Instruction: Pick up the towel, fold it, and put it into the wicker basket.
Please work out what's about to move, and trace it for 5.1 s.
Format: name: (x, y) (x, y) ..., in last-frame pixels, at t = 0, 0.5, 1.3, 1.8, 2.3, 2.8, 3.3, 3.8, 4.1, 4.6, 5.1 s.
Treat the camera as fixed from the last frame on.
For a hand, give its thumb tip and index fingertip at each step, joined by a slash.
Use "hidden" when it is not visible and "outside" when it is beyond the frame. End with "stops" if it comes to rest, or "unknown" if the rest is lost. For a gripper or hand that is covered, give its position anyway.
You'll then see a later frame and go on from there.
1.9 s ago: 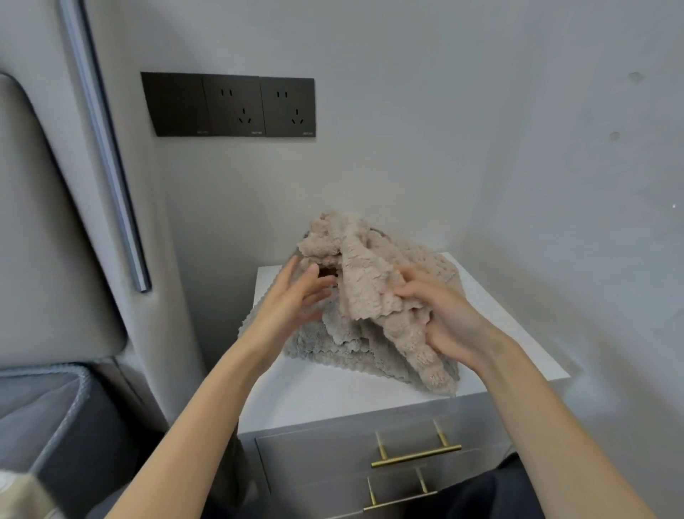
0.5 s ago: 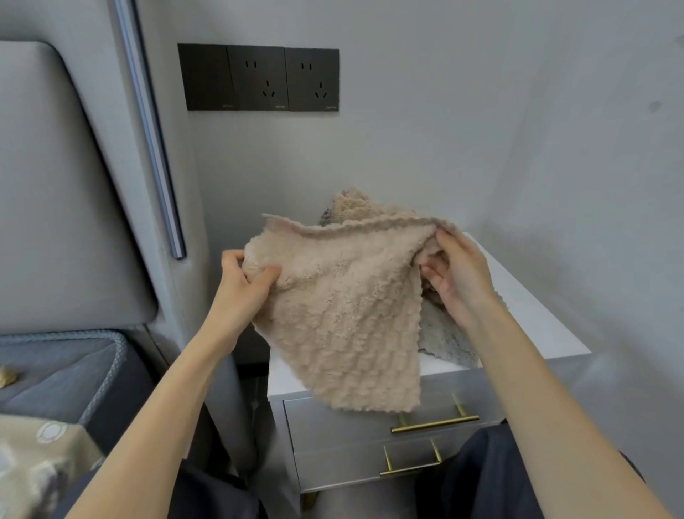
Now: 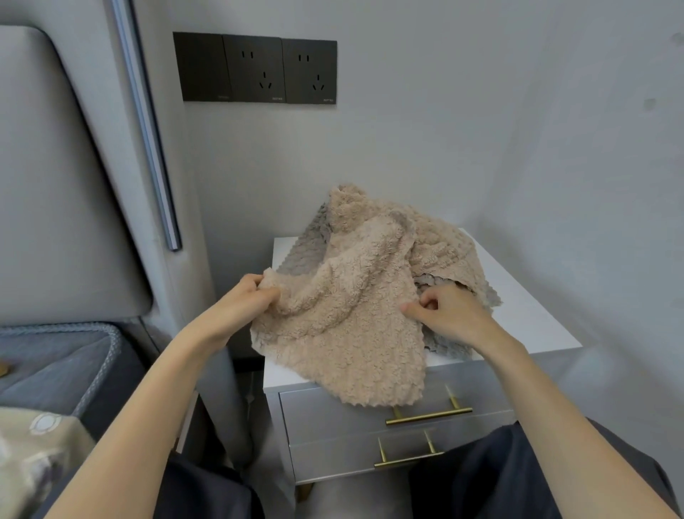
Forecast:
beige textured towel: (347, 316) (362, 273) (351, 346) (368, 329) (390, 314) (352, 321) (344, 321) (352, 318) (354, 319) stops
left hand: (280, 302)/(282, 300) (281, 253)/(279, 236) (296, 287)/(285, 305) (348, 293)/(340, 296) (345, 268)/(338, 282) (276, 267)/(260, 286) (267, 290)/(250, 284) (266, 289)/(260, 269) (274, 301)/(273, 279) (280, 312)/(288, 287) (320, 296)/(317, 272)
right hand: (398, 304)/(427, 322) (472, 228)/(454, 228) (425, 300)/(435, 304) (420, 301)/(427, 278) (440, 278)/(451, 271) (426, 273)/(440, 287) (410, 302)/(437, 318) (430, 279)/(438, 286) (434, 291)/(443, 297) (438, 300)/(447, 303) (395, 301)/(391, 295)

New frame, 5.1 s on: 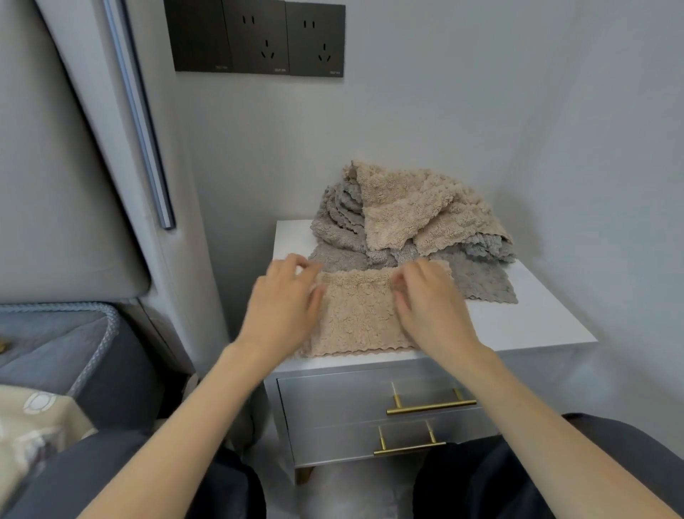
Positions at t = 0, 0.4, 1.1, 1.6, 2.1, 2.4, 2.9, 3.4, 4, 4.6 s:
beige textured towel: (359, 310) (360, 311) (367, 311) (360, 315) (334, 303) (319, 294) (319, 295) (312, 292) stops
left hand: (322, 281)/(320, 255) (347, 301)/(341, 271) (314, 294)/(300, 269) (310, 286)/(301, 287) (300, 326)/(290, 329) (300, 324)/(304, 326) (304, 313)/(293, 317) (319, 373)/(317, 329) (281, 347)/(302, 333) (279, 330)/(265, 344)
right hand: (400, 288)/(396, 282) (357, 299)/(354, 273) (430, 297)/(440, 286) (431, 303)/(444, 305) (382, 226)/(377, 214) (327, 218)/(315, 210) (326, 241)/(312, 230) (345, 381)/(332, 345) (359, 329)/(347, 328) (364, 315)/(361, 312)

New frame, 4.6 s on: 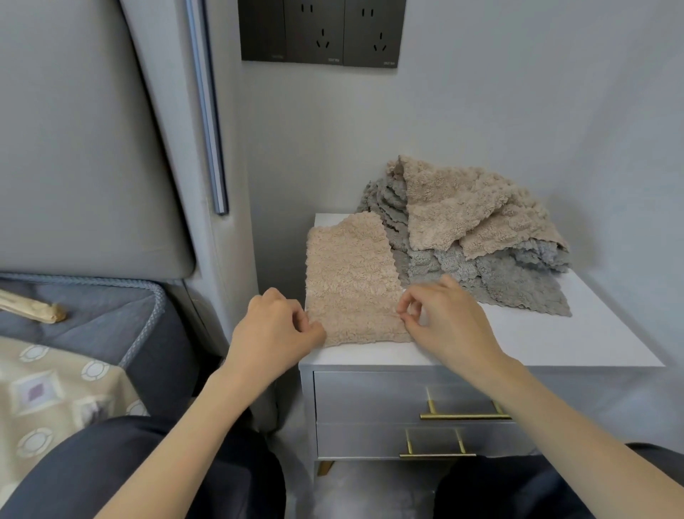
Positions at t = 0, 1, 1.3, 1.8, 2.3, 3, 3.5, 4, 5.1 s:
left hand: (318, 323)/(304, 335) (336, 338)/(325, 319) (322, 326)/(322, 314) (322, 306)/(298, 333) (326, 325)/(344, 317) (320, 319)/(327, 304) (319, 305)/(317, 320) (330, 311)/(345, 303) (314, 319)/(329, 294)
right hand: (404, 315)/(402, 312) (402, 333)/(378, 310) (408, 319)/(388, 306) (398, 307)/(410, 301) (382, 329)/(362, 312) (404, 318)/(388, 300) (397, 302)/(397, 309) (392, 311)/(369, 300) (407, 318)/(390, 296)

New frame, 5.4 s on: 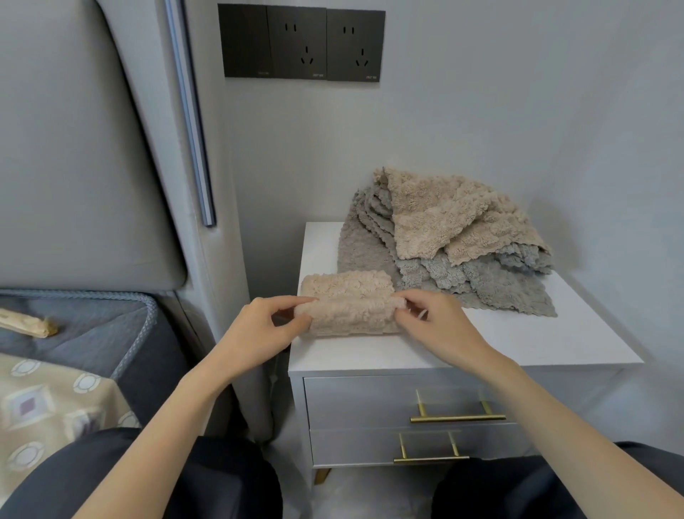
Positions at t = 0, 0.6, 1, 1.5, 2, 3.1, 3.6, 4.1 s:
beige textured towel: (349, 306) (350, 314) (346, 312) (347, 313) (357, 326) (349, 331) (407, 293) outside
left hand: (309, 316)/(318, 303) (315, 310)/(328, 302) (320, 338)/(332, 323) (308, 341)/(318, 312) (314, 310)/(311, 330) (329, 328)/(316, 328) (375, 281)/(370, 277) (587, 310)/(584, 301)
right hand: (393, 312)/(386, 315) (380, 309)/(362, 299) (377, 337)/(362, 320) (390, 342)/(384, 311) (391, 310)/(374, 316) (382, 323)/(384, 322) (437, 290)/(429, 276) (665, 352)/(633, 339)

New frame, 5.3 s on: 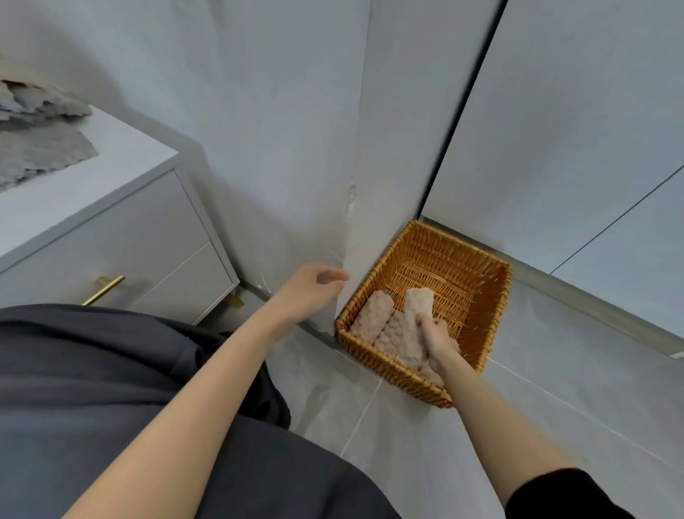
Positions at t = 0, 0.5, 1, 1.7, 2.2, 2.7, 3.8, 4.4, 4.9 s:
beige textured towel: (416, 323) (395, 328) (391, 327) (385, 332) (385, 332) hidden hidden hidden hidden
left hand: (343, 279)/(355, 275) (329, 273)/(338, 269) (328, 266)/(339, 262) (308, 264)/(319, 258) (165, 216)/(175, 186) outside outside outside outside
right hand: (418, 316)/(423, 329) (394, 330)/(396, 336) (398, 335)/(408, 314) (375, 319)/(371, 311) (272, 262)/(256, 250) outside outside outside outside

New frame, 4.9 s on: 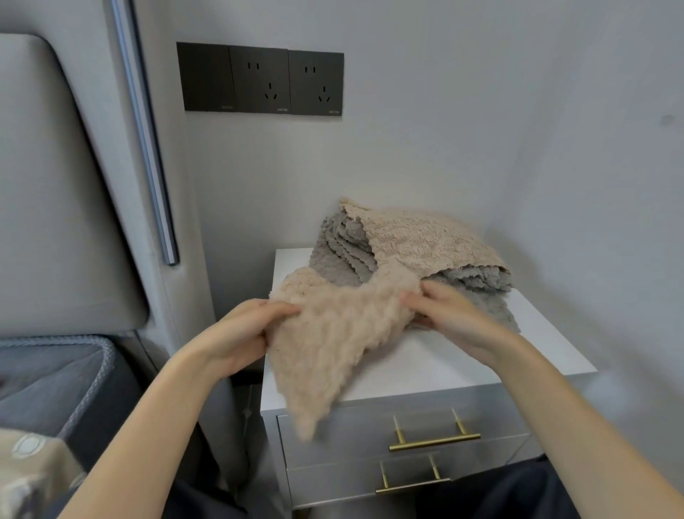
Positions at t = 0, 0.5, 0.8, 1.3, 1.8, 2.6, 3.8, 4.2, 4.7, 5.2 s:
beige textured towel: (333, 332) (375, 332) (373, 315) (368, 310) (363, 341) (364, 338) (367, 344) (362, 344) (372, 343) (365, 344)
left hand: (303, 308)/(314, 316) (310, 339)/(303, 252) (292, 300)/(292, 280) (281, 255)/(285, 259) (287, 306)/(268, 287) (275, 298)/(263, 317) (353, 327)/(347, 298) (344, 334)/(337, 300) (319, 324)/(297, 297) (316, 316)/(307, 301)
right hand: (395, 297)/(389, 298) (433, 304)/(439, 270) (453, 289)/(455, 253) (472, 255)/(473, 279) (443, 293)/(453, 303) (443, 306)/(454, 318) (374, 325)/(364, 294) (367, 334)/(367, 300) (434, 328)/(444, 304) (431, 333)/(437, 332)

